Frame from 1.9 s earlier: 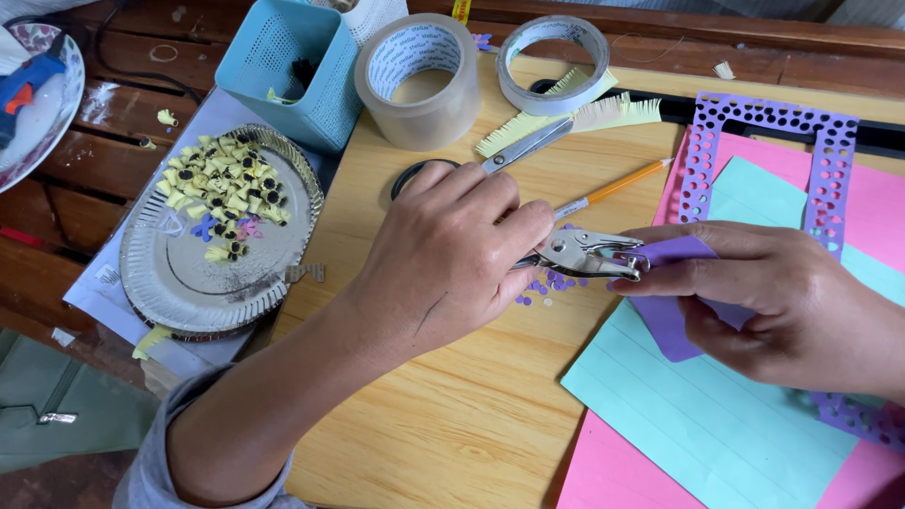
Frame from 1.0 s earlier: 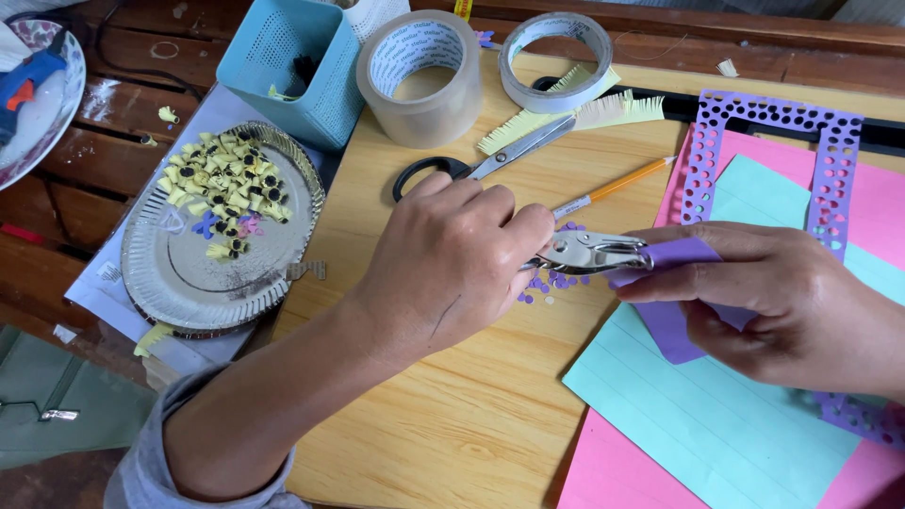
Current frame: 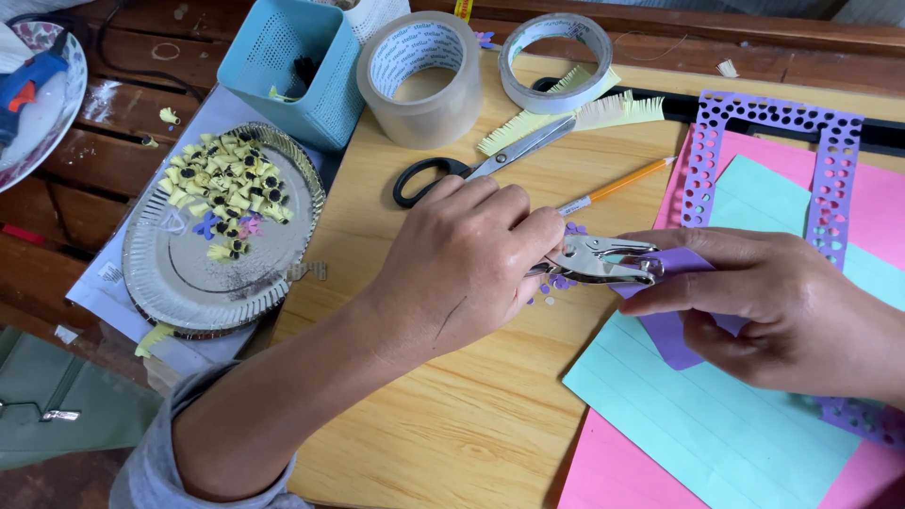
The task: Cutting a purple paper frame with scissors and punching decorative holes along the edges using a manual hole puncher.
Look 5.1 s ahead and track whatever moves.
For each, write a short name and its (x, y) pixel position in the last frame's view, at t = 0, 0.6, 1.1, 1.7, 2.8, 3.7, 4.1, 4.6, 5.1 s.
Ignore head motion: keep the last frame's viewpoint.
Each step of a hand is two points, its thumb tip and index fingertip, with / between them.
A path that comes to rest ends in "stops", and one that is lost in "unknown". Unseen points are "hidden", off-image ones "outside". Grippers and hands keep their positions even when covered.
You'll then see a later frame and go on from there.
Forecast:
metal hole puncher: (583, 259) (593, 258) (592, 260) (599, 262) (584, 215) (568, 217) (573, 227) stops
small purple paper piece: (679, 305) (679, 310) (674, 316) (674, 320) (670, 286) (705, 232) (698, 243) (693, 249) (695, 255)
left hand: (530, 250)/(538, 241) (549, 243)/(544, 241) (545, 248)/(541, 249) (557, 253)/(554, 248) (534, 227)/(538, 216) (520, 230)/(527, 216) (530, 238)/(529, 230) (508, 224)/(520, 231) (517, 229)/(517, 232)
right hand: (695, 301)/(629, 311) (692, 305)/(625, 315) (686, 307)/(621, 317) (682, 307)/(615, 318) (683, 298)/(634, 299) (700, 266)/(672, 257) (694, 271)/(660, 251) (692, 280)/(663, 278) (696, 282)/(664, 283)

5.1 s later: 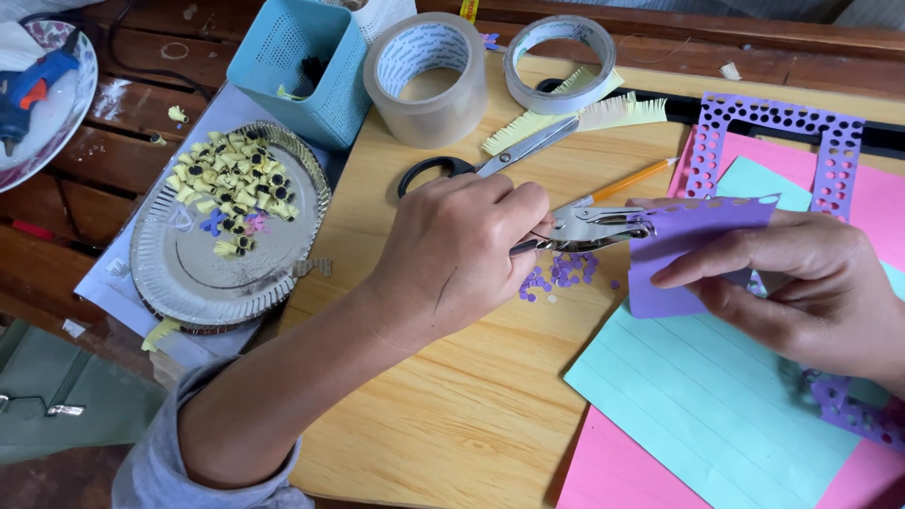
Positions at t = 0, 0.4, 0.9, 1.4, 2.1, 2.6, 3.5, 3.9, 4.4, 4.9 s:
metal hole puncher: (573, 226) (572, 216) (574, 222) (559, 183) (652, 366) (642, 358) stops
small purple paper piece: (696, 253) (701, 236) (696, 244) (685, 243) (712, 232) (711, 237) (655, 257) (674, 294) (675, 305) (675, 307)
purple hole-punched paper frame: (774, 161) (774, 161) (774, 161) (774, 161) (774, 161) (774, 161) (774, 161) (746, 236) stops
left hand: (521, 227)/(521, 229) (522, 224)/(524, 223) (529, 236)/(530, 227) (542, 210)/(524, 192) (644, 382)/(630, 331) (629, 280)/(640, 277) (608, 254)/(619, 247) (626, 273)/(637, 234) (636, 266)/(633, 260) (623, 240)/(633, 263)
right hand: (697, 280)/(666, 280) (700, 273)/(675, 271) (696, 267)/(661, 259) (688, 271)/(647, 246) (701, 222)/(736, 108) (780, 241)/(698, 246) (668, 281)/(661, 213) (670, 274)/(648, 251) (668, 278)/(637, 253) (662, 263)/(643, 260)

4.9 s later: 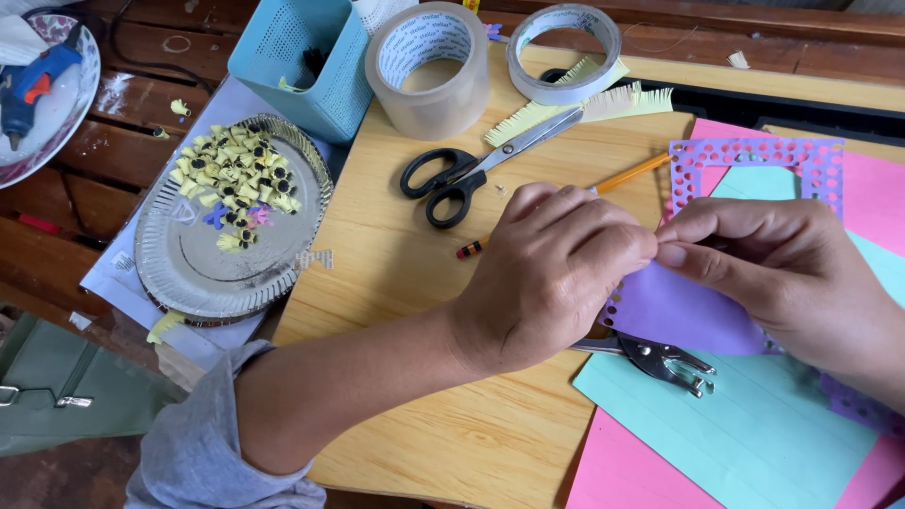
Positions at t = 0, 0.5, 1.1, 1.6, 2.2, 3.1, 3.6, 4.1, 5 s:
small purple paper piece: (682, 301) (685, 296) (675, 286) (677, 292) (684, 299) (694, 313) (691, 313) (689, 300) (664, 295)
left hand: (630, 233)/(639, 256) (640, 241)/(637, 238) (627, 252)/(629, 189) (628, 259)/(643, 190) (627, 242)/(643, 241) (640, 240)/(641, 272) (647, 253)/(630, 281) (554, 203)/(573, 211) (631, 247)/(627, 257)
right hand: (669, 257)/(649, 254) (671, 243)/(650, 237) (663, 252)/(661, 242) (656, 256)/(656, 235) (670, 257)/(653, 245) (665, 259)/(656, 247) (670, 254)/(663, 238) (680, 238)/(659, 222) (670, 244)/(655, 241)

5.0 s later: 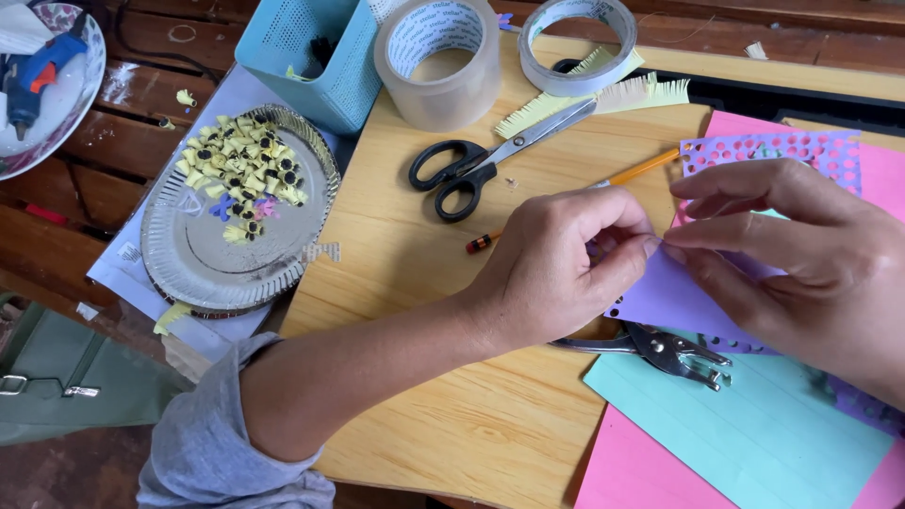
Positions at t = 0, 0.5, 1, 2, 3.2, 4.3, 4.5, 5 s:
metal hole puncher: (659, 349) (659, 349) (659, 349) (645, 243) (653, 220) (714, 172) (714, 162) (667, 210)
small purple paper piece: (682, 293) (736, 307) (687, 262) (749, 261) stops
left hand: (644, 243)/(640, 253) (697, 326)/(683, 336) (618, 223)/(623, 216) (575, 179)/(553, 220) (656, 203)/(673, 103) (672, 294)/(668, 127) (667, 307)/(716, 174) (657, 238)/(648, 167)
right hand: (684, 240)/(670, 237) (691, 227)/(658, 194) (700, 246)/(677, 213) (746, 223)/(715, 196) (634, 274)/(640, 260) (687, 224)/(676, 205) (697, 216)/(674, 203) (658, 262)/(650, 242)

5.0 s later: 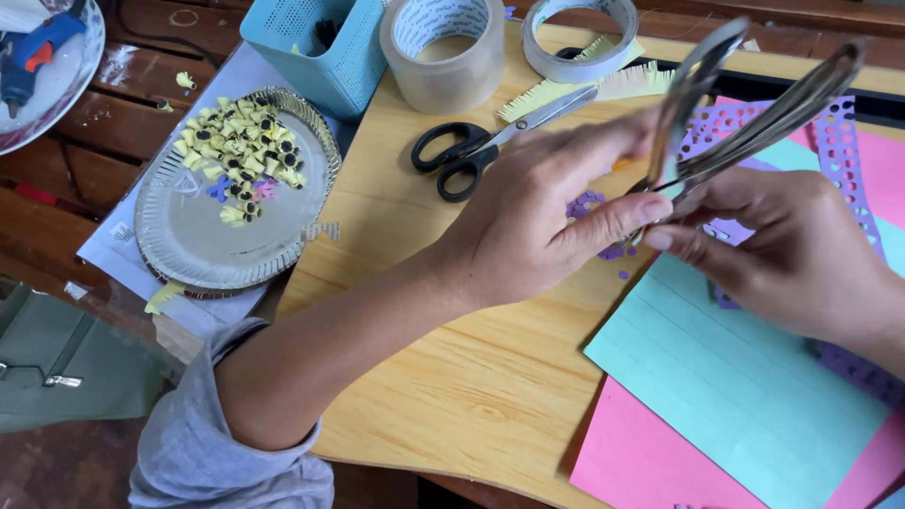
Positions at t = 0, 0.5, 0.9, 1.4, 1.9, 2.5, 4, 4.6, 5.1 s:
metal hole puncher: (667, 184) (629, 150) (621, 156) (648, 178) (603, 159) (596, 165) (602, 176) (599, 186) (598, 185)
small purple paper piece: (728, 212) (728, 212) (728, 212) (728, 212) (728, 212) (756, 194) (697, 184) (687, 194) (687, 197)
left hand: (659, 205)/(651, 134) (626, 166)/(613, 160) (623, 168)/(601, 175) (630, 173)/(573, 18) (594, 195)/(580, 143) (579, 192)/(579, 135) (581, 210)/(570, 172) (567, 209)/(557, 187) (532, 198)/(549, 185)
right hand: (656, 241)/(648, 222) (629, 204)/(626, 180) (639, 208)/(632, 189) (677, 203)/(653, 176) (728, 197)/(745, 130) (728, 186)/(732, 177) (710, 219)/(686, 202) (708, 231)/(686, 233) (705, 231)/(683, 239)

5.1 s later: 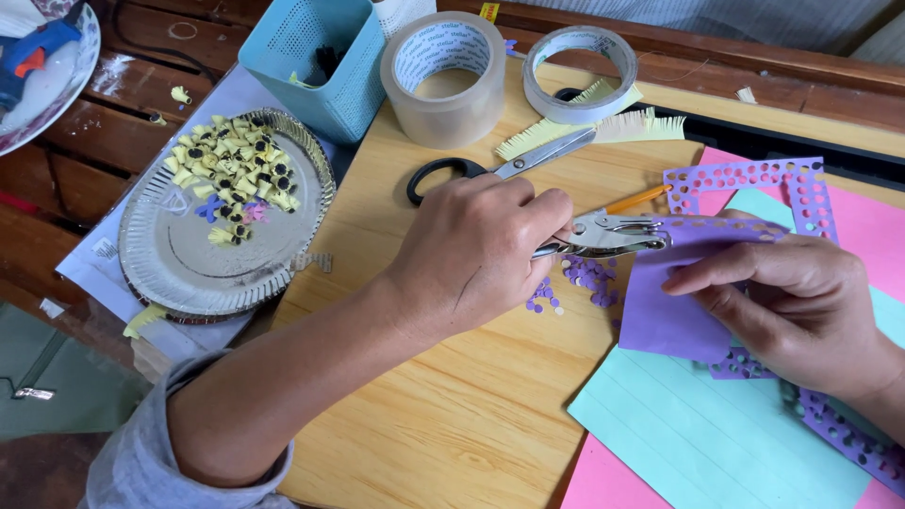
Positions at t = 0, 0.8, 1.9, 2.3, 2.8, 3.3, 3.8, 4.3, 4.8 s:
small purple paper piece: (687, 287) (686, 279) (684, 275) (686, 276) (683, 275) (685, 275) (692, 266) stops
left hand: (527, 240)/(545, 230) (542, 240)/(552, 228) (554, 250)/(548, 235) (546, 252)/(546, 238) (530, 238)/(543, 234) (544, 246)/(549, 237) (546, 240)/(540, 229) (552, 245)/(543, 235) (561, 249)/(552, 238)
right hand: (698, 282)/(677, 288) (703, 276)/(685, 280) (702, 278)/(685, 280) (701, 280)/(681, 283) (703, 275)/(683, 282) (704, 274)/(683, 281) (708, 263)/(690, 274) (708, 266)/(685, 272) (703, 271)/(685, 277)

